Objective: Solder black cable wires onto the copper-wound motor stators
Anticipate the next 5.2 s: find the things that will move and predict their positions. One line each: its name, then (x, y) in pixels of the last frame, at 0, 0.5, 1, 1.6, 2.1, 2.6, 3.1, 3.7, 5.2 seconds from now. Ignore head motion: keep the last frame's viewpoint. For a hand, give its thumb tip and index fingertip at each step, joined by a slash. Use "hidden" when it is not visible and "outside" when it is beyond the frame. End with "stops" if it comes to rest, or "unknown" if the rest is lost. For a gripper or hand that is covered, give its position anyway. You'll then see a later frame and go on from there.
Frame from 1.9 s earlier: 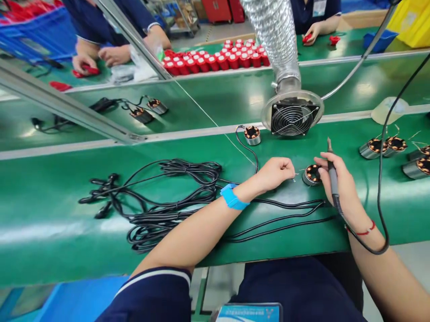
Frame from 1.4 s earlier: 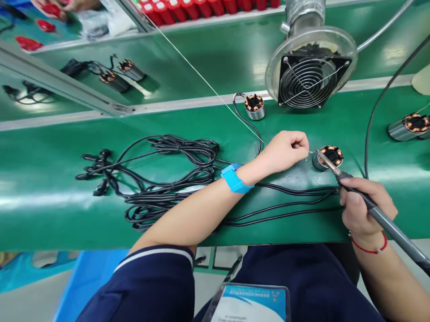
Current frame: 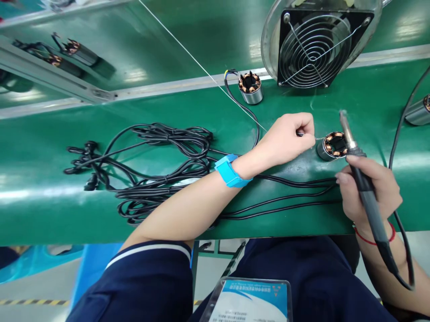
soldering iron: (363, 183) (350, 151) (353, 153) (370, 151) (350, 149) (397, 194) (393, 212) (391, 209) (367, 166)
copper-wound motor stator: (333, 146) (325, 149) (331, 148) (333, 147) (331, 146) (338, 148) (338, 148) (338, 148) (341, 146)
black power cable: (180, 144) (177, 144) (170, 144) (169, 144) (176, 144) (183, 145) (195, 148) (194, 148) (182, 145)
left hand: (305, 140)/(305, 142) (307, 139)/(307, 143) (309, 136)/(309, 136) (322, 146)/(320, 153) (308, 148)/(310, 154) (309, 152)/(310, 157) (307, 151)/(308, 157) (308, 149)/(308, 156) (317, 154)/(324, 160)
right hand: (337, 176)/(354, 157) (328, 145)/(335, 118) (323, 153)/(342, 120) (330, 150)/(357, 117) (323, 150)/(334, 120) (361, 177)/(380, 151) (361, 193)/(361, 183) (360, 190)/(362, 179) (335, 157)/(355, 131)

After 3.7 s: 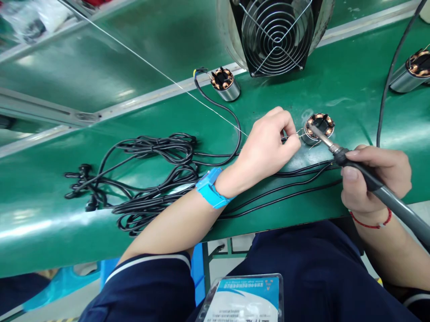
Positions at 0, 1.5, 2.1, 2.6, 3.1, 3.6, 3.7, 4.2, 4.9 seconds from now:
soldering iron: (374, 183) (347, 143) (335, 136) (327, 141) (372, 179) (367, 193) (366, 193) (370, 192) (346, 154)
black power cable: (165, 152) (152, 152) (154, 151) (156, 152) (159, 152) (165, 153) (165, 153) (166, 152) (161, 153)
left hand: (289, 136)/(289, 143) (297, 139)/(305, 144) (289, 140)/(292, 144) (289, 142)/(292, 144) (292, 143)/(293, 149) stops
right hand: (342, 169)/(342, 157) (315, 140)/(327, 107) (312, 137)/(312, 108) (308, 140)/(301, 116) (341, 169)/(355, 143) (336, 181)/(340, 171) (336, 182)/(339, 171) (338, 181)/(342, 169) (319, 157)/(320, 124)

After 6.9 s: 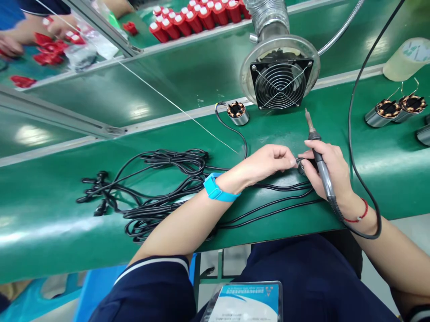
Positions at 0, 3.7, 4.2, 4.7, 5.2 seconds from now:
soldering iron: (321, 165) hidden (417, 164) (396, 113) (353, 143)
copper-wound motor stator: (304, 165) (109, 86) stops
copper-wound motor stator: (382, 114) (382, 114) (382, 114) (379, 116) (318, 153)
black power cable: hidden (187, 187) (177, 166) (172, 169) (173, 168)
black power cable: (179, 164) (9, 59) stops
left hand: (301, 166)/(293, 169) (137, 207)/(149, 195) (236, 165)/(236, 157) (287, 164)/(283, 157) (277, 145)/(279, 152)

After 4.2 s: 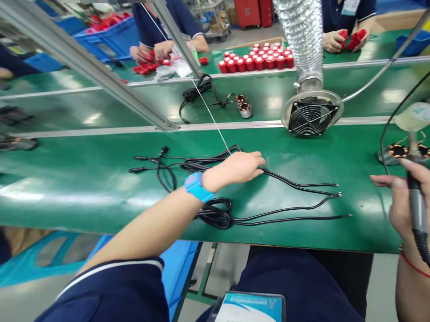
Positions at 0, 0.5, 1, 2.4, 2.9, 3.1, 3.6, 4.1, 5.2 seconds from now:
soldering iron: (416, 197) (402, 155) (362, 172) (329, 172) (357, 168) (367, 172) (363, 175) (344, 177) (370, 172)
copper-wound motor stator: (392, 155) (387, 155) (331, 175) (316, 174) (323, 169) stops
left hand: (259, 172)/(259, 167) (302, 180)/(299, 175) (297, 163)/(297, 169) (309, 180)/(305, 186) (304, 196)/(302, 194) (308, 189)/(305, 186) (316, 173)/(310, 174) (317, 182)/(306, 195) (304, 171)/(304, 173)
right hand: (392, 178)/(400, 159) (385, 162)/(386, 153) (336, 180)/(344, 162) (312, 184)/(317, 163) (338, 171)/(346, 153) (344, 168)/(354, 155) (336, 171)/(345, 155) (319, 184)/(331, 161) (349, 165)/(356, 151)

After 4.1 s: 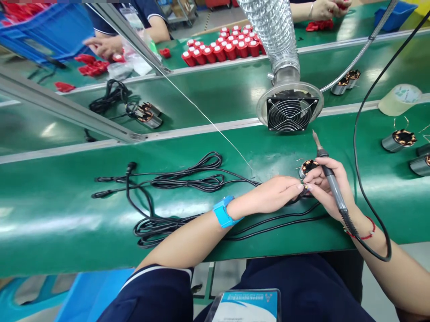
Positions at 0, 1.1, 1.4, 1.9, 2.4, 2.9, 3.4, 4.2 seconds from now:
soldering iron: (331, 179) (359, 168) (326, 174) (343, 191) (338, 192) (338, 192) (326, 181) (313, 168)
copper-wound motor stator: (308, 169) (308, 169) (306, 173) (304, 173) (304, 173) (304, 173) (299, 174) (301, 176)
left hand: (304, 186)/(294, 201) (290, 174)/(291, 176) (289, 171)/(287, 173) (287, 174)/(285, 175) (285, 173)/(284, 174) (285, 173)/(284, 174) (286, 172)/(285, 173) (286, 168)/(284, 171)
right hand: (306, 187)/(316, 162) (337, 162)/(343, 146) (311, 172)/(307, 156) (331, 188)/(325, 180) (325, 191)/(318, 183) (326, 191)/(319, 184) (310, 178)/(310, 154) (297, 164)/(297, 148)

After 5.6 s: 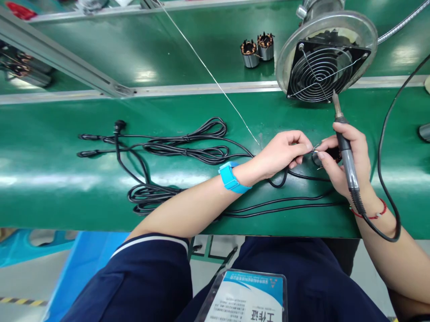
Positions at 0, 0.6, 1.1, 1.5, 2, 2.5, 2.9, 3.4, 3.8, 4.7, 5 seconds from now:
soldering iron: (345, 152) (345, 155) (339, 152) (378, 183) (365, 199) (366, 197) (361, 168) (346, 157) (342, 157) (344, 157) (367, 177)
left hand: (312, 148)/(307, 152) (312, 146)/(308, 151) (306, 148)/(305, 153) (306, 151)/(306, 156) (308, 150)/(306, 155) (306, 149)/(305, 153) (307, 149)/(305, 153) (308, 148)/(307, 154) (312, 150)/(314, 156) (301, 154)/(305, 157) (304, 156)/(307, 159)
right hand: (318, 155)/(332, 127) (316, 156)/(328, 128) (318, 150)/(324, 124) (349, 171)/(365, 155) (337, 187)/(340, 180) (339, 184)/(344, 175) (334, 157)/(339, 129) (323, 157)/(332, 133) (318, 158)/(329, 133) (323, 156)/(330, 129) (344, 171)/(359, 145)

